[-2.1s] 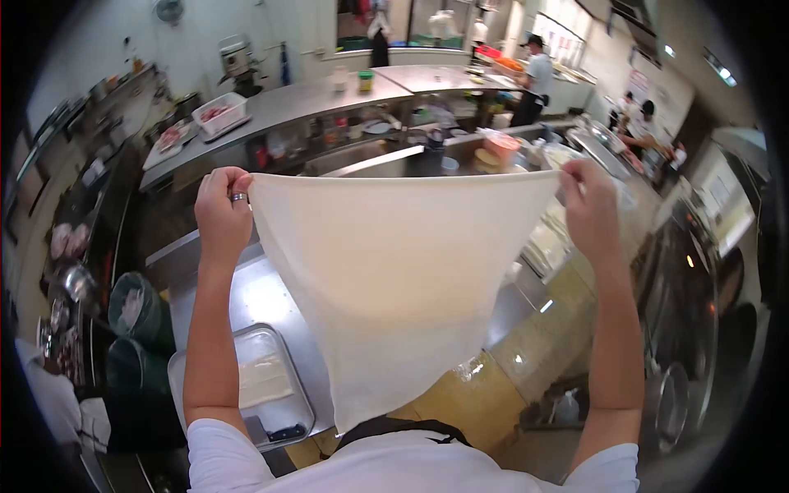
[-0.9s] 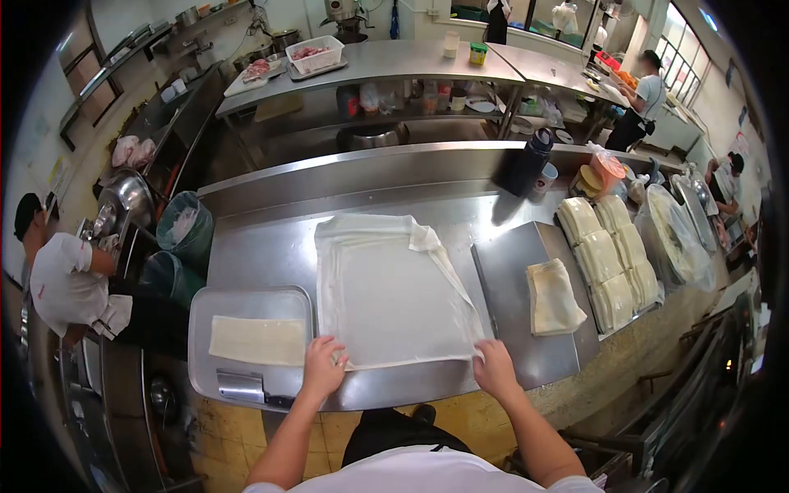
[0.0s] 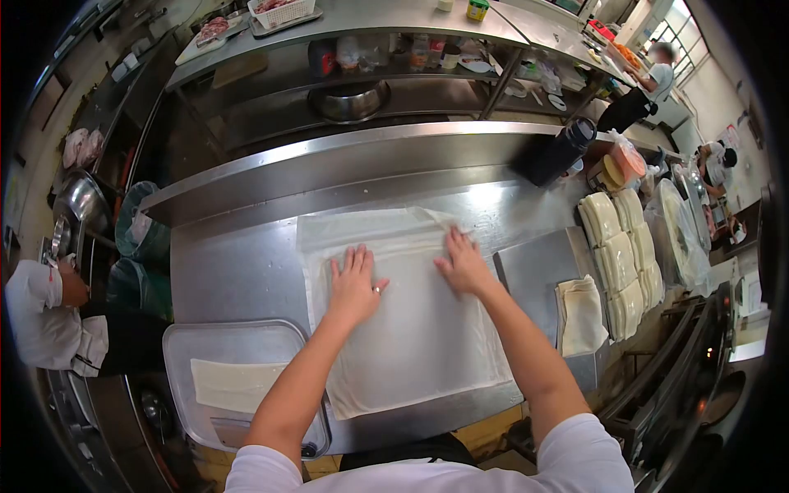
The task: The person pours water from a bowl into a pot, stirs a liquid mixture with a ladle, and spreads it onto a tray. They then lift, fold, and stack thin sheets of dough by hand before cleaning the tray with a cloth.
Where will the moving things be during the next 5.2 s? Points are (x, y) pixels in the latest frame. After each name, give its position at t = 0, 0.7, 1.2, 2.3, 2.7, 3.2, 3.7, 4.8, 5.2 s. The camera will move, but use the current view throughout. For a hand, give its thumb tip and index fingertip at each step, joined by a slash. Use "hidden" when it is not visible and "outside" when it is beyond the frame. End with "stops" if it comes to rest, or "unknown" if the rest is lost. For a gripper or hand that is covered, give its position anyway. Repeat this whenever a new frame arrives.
white steaming cloth with thin dough sheet: (402, 311) (403, 308) (408, 327) (406, 329) (408, 330) (407, 331) (411, 328) (411, 347) (413, 347)
left hand: (384, 281)/(367, 252) (311, 252)/(294, 233) (302, 304)/(303, 301) (337, 279)/(305, 245) (321, 268)/(286, 241) (326, 325)/(322, 322) (341, 389)/(340, 385) (352, 407)/(350, 402) (361, 433)/(362, 432)
right hand: (437, 263)/(448, 242) (462, 216)/(468, 204) (493, 267)/(492, 264) (456, 270)/(477, 242) (456, 319)/(475, 292) (431, 333)/(437, 301) (496, 339)/(498, 334) (439, 340)/(455, 295) (489, 383)/(485, 373)

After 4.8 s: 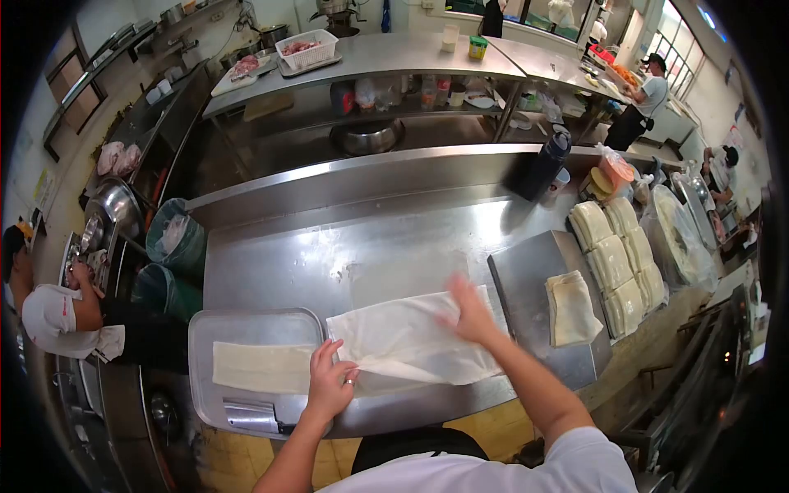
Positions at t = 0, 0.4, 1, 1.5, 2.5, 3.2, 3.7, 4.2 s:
white steaming cloth with thin dough sheet: (414, 339) (416, 337) (426, 366) (426, 366) hidden hidden hidden hidden
left hand: (355, 373)/(354, 367) (360, 392)/(361, 388) (440, 454)/(443, 440) outside outside outside unknown
right hand: (434, 319)/(447, 282) (483, 365)/(479, 355) (483, 460)/(495, 440) outside unknown

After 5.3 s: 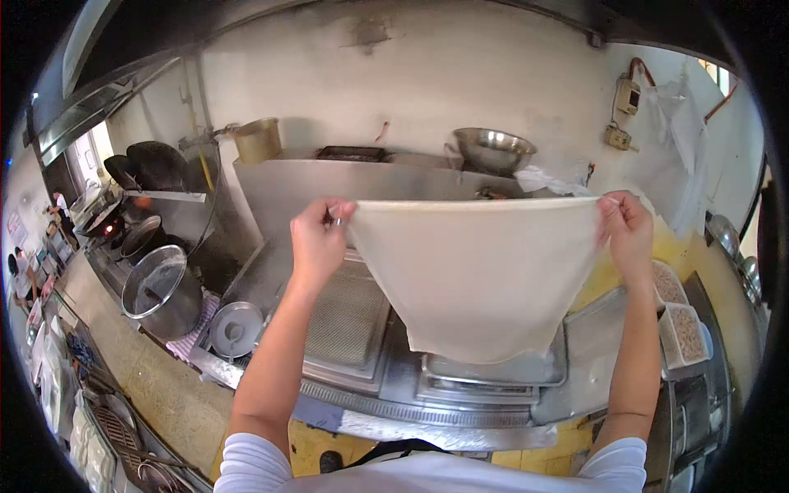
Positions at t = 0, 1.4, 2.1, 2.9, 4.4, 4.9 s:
wet white steaming cloth: (478, 271) (226, 292) (315, 344) (330, 320) (322, 311) (326, 318)
left hand: (350, 206)/(341, 208) (177, 229)/(180, 231) (272, 296)/(269, 296) (296, 259)/(293, 258) (287, 268)/(298, 257) (264, 340)/(271, 329)
right hand: (603, 200)/(600, 205) (306, 289)/(309, 292) (380, 324)/(381, 326) (393, 280)/(396, 280) (255, 335)/(261, 341) (319, 354)/(323, 355)

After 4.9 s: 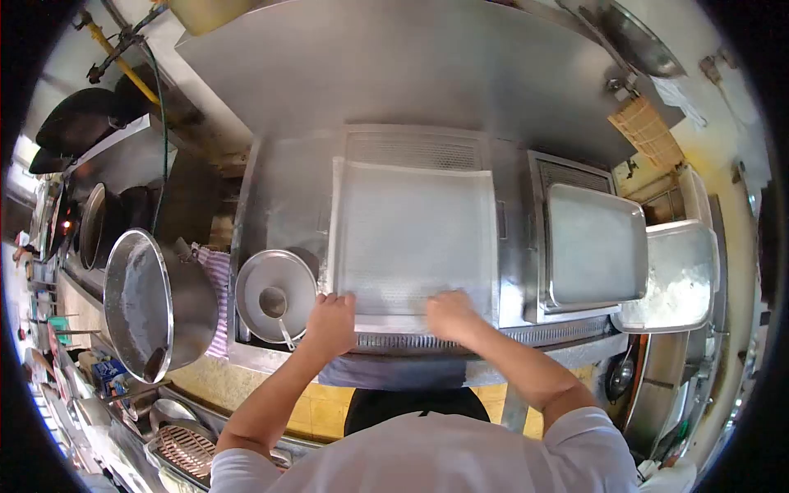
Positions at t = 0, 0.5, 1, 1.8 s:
left hand: (346, 325)/(349, 302) (428, 321)/(428, 299) (422, 348)/(423, 328) (336, 369)/(333, 350)
right hand: (438, 321)/(437, 315) (492, 203)/(497, 196) (482, 188)/(492, 165) (367, 294)/(371, 283)

